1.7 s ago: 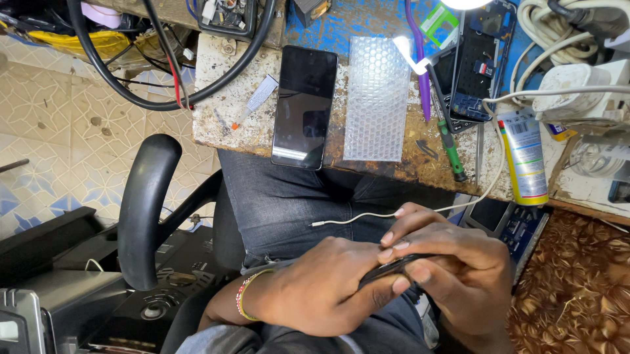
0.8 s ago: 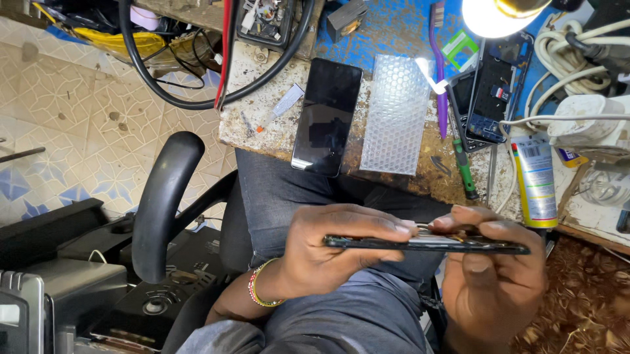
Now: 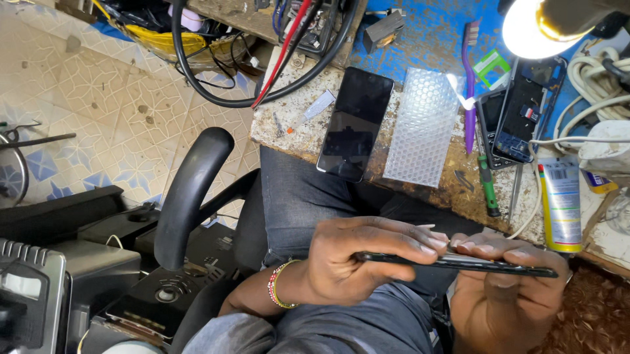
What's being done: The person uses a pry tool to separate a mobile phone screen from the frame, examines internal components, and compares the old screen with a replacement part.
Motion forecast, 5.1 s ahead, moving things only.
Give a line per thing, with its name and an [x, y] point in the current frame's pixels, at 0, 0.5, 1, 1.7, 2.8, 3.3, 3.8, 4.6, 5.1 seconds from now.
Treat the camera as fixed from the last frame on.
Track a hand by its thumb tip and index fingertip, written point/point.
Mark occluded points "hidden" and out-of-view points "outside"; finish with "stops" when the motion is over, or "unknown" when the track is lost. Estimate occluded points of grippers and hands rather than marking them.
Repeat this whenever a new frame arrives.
black phone frame with grey inner plate: [455, 263] [438, 234] [425, 229] [420, 265] [464, 245] [452, 242] [433, 201] [370, 174] [358, 178]
phone screen with gold backing: [455, 266] [436, 238] [430, 234] [426, 272] [492, 259] [477, 256] [464, 215] [390, 182] [418, 200]
left hand: [414, 275]/[429, 255] [397, 233]/[413, 220] [389, 205]/[404, 200] [400, 206]/[456, 227] [418, 256]/[475, 237] [423, 253]/[467, 233] [410, 221]/[451, 208] [358, 190]/[392, 136] [346, 228]/[378, 134]
right hand: [504, 272]/[513, 258] [489, 258]/[499, 246] [470, 252]/[473, 234] [436, 260]/[424, 258] [471, 252]/[486, 248] [444, 257]/[486, 249] [445, 241]/[487, 207] [353, 226]/[390, 173] [374, 236]/[414, 187]

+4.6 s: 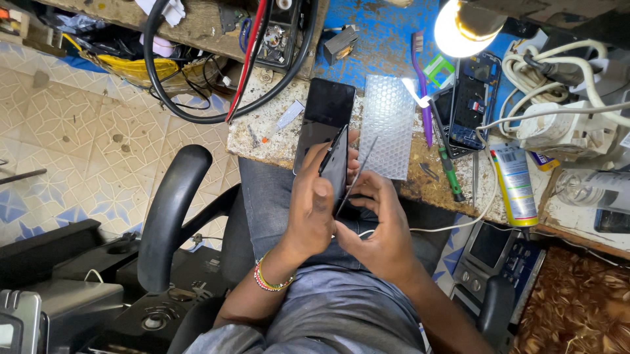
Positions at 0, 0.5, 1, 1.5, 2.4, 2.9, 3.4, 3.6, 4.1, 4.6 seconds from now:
black phone frame with grey inner plate: [336, 169] [323, 172] [256, 172] [267, 172] [325, 175] [359, 191] [398, 211] [402, 213] [405, 216] [398, 226]
phone screen with gold backing: [356, 177] [383, 188] [431, 182] [435, 185] [390, 136] stops
left hand: [324, 182]/[352, 135] [314, 214]/[339, 134] [183, 170]/[281, 124] [195, 169]/[293, 128] [271, 136]/[346, 128] [332, 202]/[347, 162] [348, 212]/[372, 194] [352, 212]/[373, 196] [354, 213]/[376, 199] [355, 227]/[374, 211]
right hand: [330, 224]/[358, 171] [350, 230]/[381, 181] [463, 221]/[396, 174] [479, 220]/[392, 181] [425, 151]/[426, 138] [379, 211]/[392, 195] [410, 217]/[434, 203] [413, 219]/[437, 207] [415, 221]/[440, 210] [410, 230]/[428, 218]

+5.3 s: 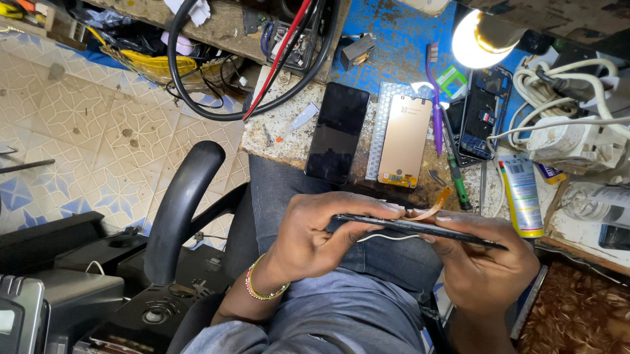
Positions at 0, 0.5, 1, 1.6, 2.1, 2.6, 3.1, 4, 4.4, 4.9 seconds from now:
black phone frame with grey inner plate: [419, 229] [413, 223] [388, 222] [387, 220] [384, 215] [377, 208] [381, 210] [407, 210] [408, 212] [407, 207]
left hand: [374, 222]/[391, 213] [373, 224]/[389, 213] [378, 250]/[384, 220] [382, 233]/[386, 217] [385, 229]/[386, 211] [376, 213]/[374, 195] [382, 218]/[378, 197] [360, 201]/[374, 189] stops
right hand: [427, 230]/[450, 222] [419, 228]/[441, 217] [412, 223]/[417, 207] [414, 221]/[416, 206] [411, 218]/[412, 200] [400, 216]/[396, 205] [400, 216]/[401, 211] [410, 212]/[428, 194] [412, 213]/[431, 203] [410, 210]/[429, 201]

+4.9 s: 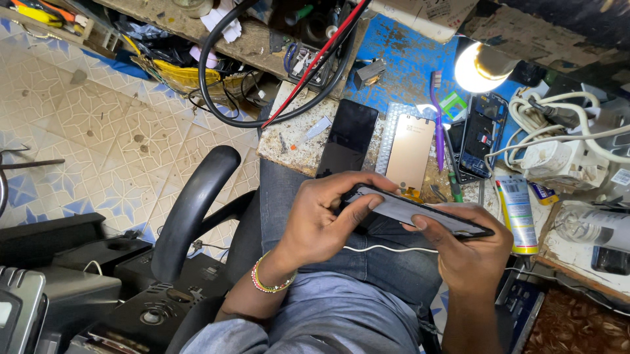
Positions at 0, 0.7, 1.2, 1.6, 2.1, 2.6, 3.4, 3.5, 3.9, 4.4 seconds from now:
black phone frame with grey inner plate: [416, 212] [411, 216] [403, 213] [369, 192] [335, 167] [363, 180] [365, 182] [364, 182] [367, 184] [365, 193]
phone screen with gold backing: [409, 157] [409, 157] [409, 157] [409, 157] [411, 159] [409, 159] [408, 159] [408, 159] [423, 165] [439, 170]
left hand: [378, 199]/[391, 191] [386, 210]/[402, 201] [383, 215]/[402, 183] [340, 209]/[396, 143] [294, 135]/[371, 133] [343, 144]/[387, 149] [350, 145]/[391, 154] [349, 144]/[390, 153] [343, 142]/[399, 156] [332, 150]/[407, 159]
right hand: [417, 219]/[435, 212] [410, 219]/[427, 211] [408, 218]/[421, 204] [426, 208]/[390, 182] [409, 174]/[437, 161] [409, 167]/[434, 155] [408, 164]/[434, 154] [406, 167]/[434, 154] [428, 166]/[440, 153] [478, 176]/[433, 148]

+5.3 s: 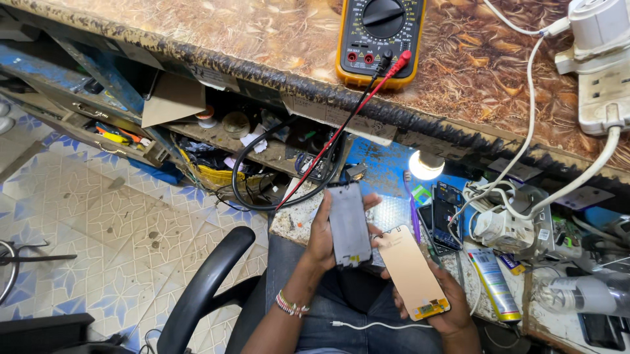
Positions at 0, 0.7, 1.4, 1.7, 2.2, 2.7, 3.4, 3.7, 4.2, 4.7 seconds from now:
black phone frame with grey inner plate: [348, 224] [348, 227] [356, 243] [357, 244] [355, 244] [355, 245] [280, 208] [186, 17] [214, 92] [346, 257]
phone screen with gold backing: [411, 272] [423, 273] [428, 272] [429, 270] [425, 270] [425, 269] [424, 269] [425, 271] [430, 272] [417, 265]
left hand: [326, 192]/[376, 197] [318, 192]/[374, 198] [325, 205]/[380, 213] [324, 205]/[380, 215] [322, 205]/[379, 217] [324, 205]/[380, 218] [197, 159]/[320, 139] outside [111, 20]/[261, 36] [318, 207]/[384, 230]
right hand: [433, 262]/[395, 253] [439, 277]/[411, 246] [435, 283]/[418, 254] [435, 281]/[419, 246] [434, 274]/[419, 250] [433, 271]/[416, 247] [435, 271]/[415, 249] [434, 271]/[413, 247] [444, 270]/[416, 250] [442, 256]/[411, 243]

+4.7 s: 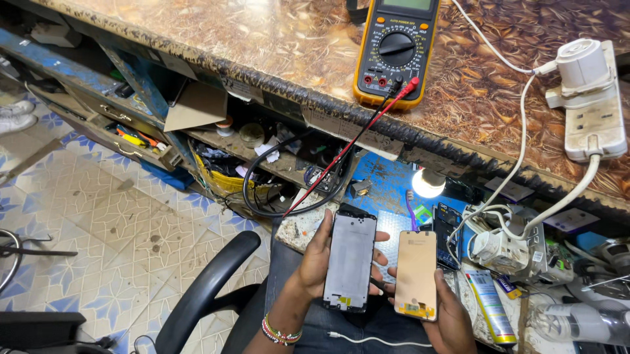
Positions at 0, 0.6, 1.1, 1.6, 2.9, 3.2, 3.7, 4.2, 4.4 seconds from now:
black phone frame with grey inner plate: [350, 261] [337, 255] [333, 251] [343, 242] [363, 243] stops
phone screen with gold backing: [416, 274] [397, 251] [401, 252] [417, 265] [378, 238] [378, 238] [380, 249] [376, 245] [374, 241]
left hand: [327, 213]/[387, 238] [307, 208]/[372, 228] [304, 207]/[367, 223] [311, 210]/[362, 211] [344, 219]/[377, 213] [350, 219]/[378, 212] [353, 220]/[375, 212] [352, 217]/[386, 218] [352, 217]/[393, 231]
right hand: [440, 269]/[411, 257] [413, 243]/[404, 241] [421, 252]/[412, 245] [436, 280]/[406, 251] [366, 269]/[381, 234] [366, 269]/[381, 235] [374, 268]/[386, 236] [367, 269]/[381, 234] [365, 267]/[379, 232]

